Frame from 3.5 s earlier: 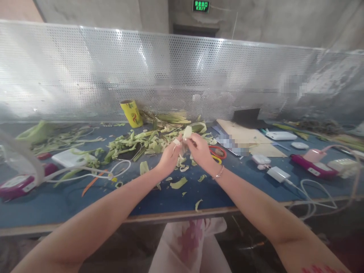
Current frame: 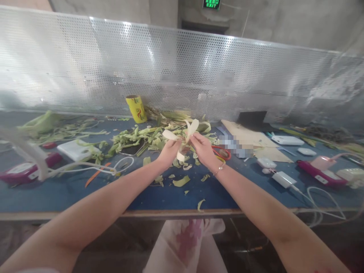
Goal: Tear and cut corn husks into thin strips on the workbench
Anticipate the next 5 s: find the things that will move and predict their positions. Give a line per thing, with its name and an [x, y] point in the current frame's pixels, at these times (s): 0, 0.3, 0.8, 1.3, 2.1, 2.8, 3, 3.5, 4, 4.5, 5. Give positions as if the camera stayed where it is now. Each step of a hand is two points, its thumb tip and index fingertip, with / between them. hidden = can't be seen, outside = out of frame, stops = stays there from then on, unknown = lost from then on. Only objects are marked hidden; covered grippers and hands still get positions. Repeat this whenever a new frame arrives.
pale green corn husk: [184, 140] [183, 140] [183, 142] [182, 142] [182, 141] [184, 145] [183, 145] [183, 149] [180, 142] stops
left hand: [184, 139]/[186, 142] [184, 139]/[186, 142] [182, 141]/[183, 143] [183, 142]/[184, 146] [181, 140]/[183, 144] [180, 140]/[183, 142] [180, 140]/[183, 140] [181, 141]/[184, 141] [181, 141]/[181, 140] [187, 146]/[184, 142] [185, 149]/[184, 141]

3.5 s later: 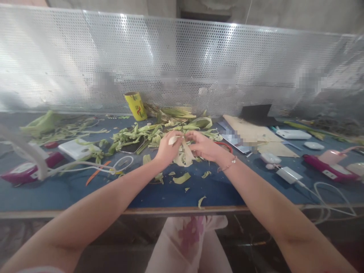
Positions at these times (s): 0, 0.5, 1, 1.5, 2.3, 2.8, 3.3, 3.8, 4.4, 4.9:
pale green corn husk: [183, 146] [180, 138] [179, 137] [178, 137] [183, 135] [183, 135] [184, 136] [187, 137] [190, 141] [187, 139]
left hand: [181, 138]/[183, 137] [181, 137]/[181, 137] [187, 143]/[184, 138] [185, 146]/[184, 137] [185, 139]/[186, 142] [179, 133]/[179, 140] [183, 135]/[183, 141] [186, 136]/[186, 140] [187, 141]/[188, 141] [189, 136]/[187, 142]
right hand: [188, 148]/[185, 137] [198, 140]/[188, 136] [199, 135]/[193, 138] [181, 148]/[182, 135] [186, 135]/[185, 137] [192, 131]/[194, 138] [193, 131]/[195, 138] [197, 131]/[195, 136] [199, 132]/[195, 138] [192, 134]/[191, 140]

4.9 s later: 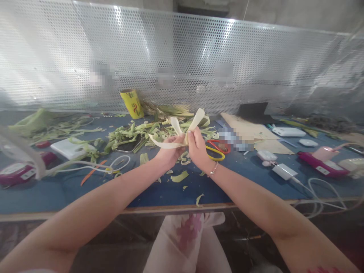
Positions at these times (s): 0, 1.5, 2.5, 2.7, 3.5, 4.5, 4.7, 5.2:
pale green corn husk: [184, 137] [181, 134] [174, 134] [177, 133] [182, 133] [183, 129] [186, 131] [186, 132]
left hand: [186, 134]/[185, 140] [178, 141]/[181, 135] [173, 135]/[174, 135] [174, 134]/[174, 137] [182, 135]/[181, 138] [182, 139]/[177, 132] [180, 137]/[175, 133] [181, 136]/[178, 134]
right hand: [189, 132]/[188, 138] [187, 149]/[172, 148] [176, 151]/[175, 143] [178, 142]/[178, 143] [181, 134]/[181, 139] [188, 129]/[190, 133] [188, 130]/[190, 133] [185, 133]/[185, 136]

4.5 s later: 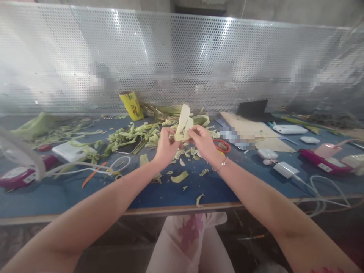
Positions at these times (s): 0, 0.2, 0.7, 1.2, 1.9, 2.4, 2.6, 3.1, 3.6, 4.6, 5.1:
pale green corn husk: [183, 130] [185, 131] [185, 133] [185, 133] [181, 131] [184, 131] [185, 132] [176, 129] [174, 127] [184, 135] [184, 135]
left hand: [182, 139]/[176, 133] [180, 137]/[174, 134] [180, 136]/[177, 135] [185, 136]/[179, 138] [182, 133]/[177, 135] [183, 135]/[179, 137] [186, 137]/[184, 135] [178, 129]/[178, 129] [174, 127]/[175, 127] [186, 138]/[187, 139] [186, 137]/[184, 141]
right hand: [187, 130]/[190, 134] [187, 130]/[190, 133] [184, 133]/[185, 136] [185, 135]/[187, 138] [186, 136]/[180, 137] [183, 134]/[185, 138] [182, 136]/[186, 138] [186, 133]/[191, 132] [189, 140]/[186, 129] [186, 135]/[177, 133] [186, 134]/[181, 126]

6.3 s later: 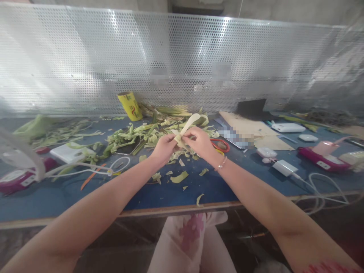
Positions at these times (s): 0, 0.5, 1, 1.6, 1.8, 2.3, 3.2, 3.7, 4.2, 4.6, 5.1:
pale green corn husk: [182, 135] [182, 135] [181, 135] [183, 137] [183, 137] [181, 137] [178, 137] [183, 145] stops
right hand: [183, 138]/[184, 140] [182, 138]/[181, 139] [189, 130]/[189, 132] [183, 135]/[189, 133] [182, 135]/[190, 123] [183, 137]/[178, 131] [182, 138]/[179, 136] [183, 137]/[177, 139] [179, 141]/[182, 143] [185, 134]/[191, 140] [185, 134]/[185, 133]

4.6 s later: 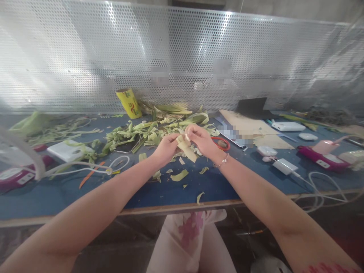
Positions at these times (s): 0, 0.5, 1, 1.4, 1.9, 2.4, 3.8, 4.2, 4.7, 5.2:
left hand: [188, 139]/[187, 142] [187, 138]/[185, 139] [185, 137]/[185, 139] [182, 137]/[175, 138] [183, 139]/[176, 137] [183, 135]/[176, 136] [184, 137]/[178, 137] [181, 139]/[176, 136] stops
right hand: [186, 132]/[192, 138] [185, 132]/[186, 131] [183, 134]/[183, 136] [183, 135]/[182, 135] [185, 132]/[182, 132] [182, 135]/[182, 135] [185, 134]/[186, 132] stops

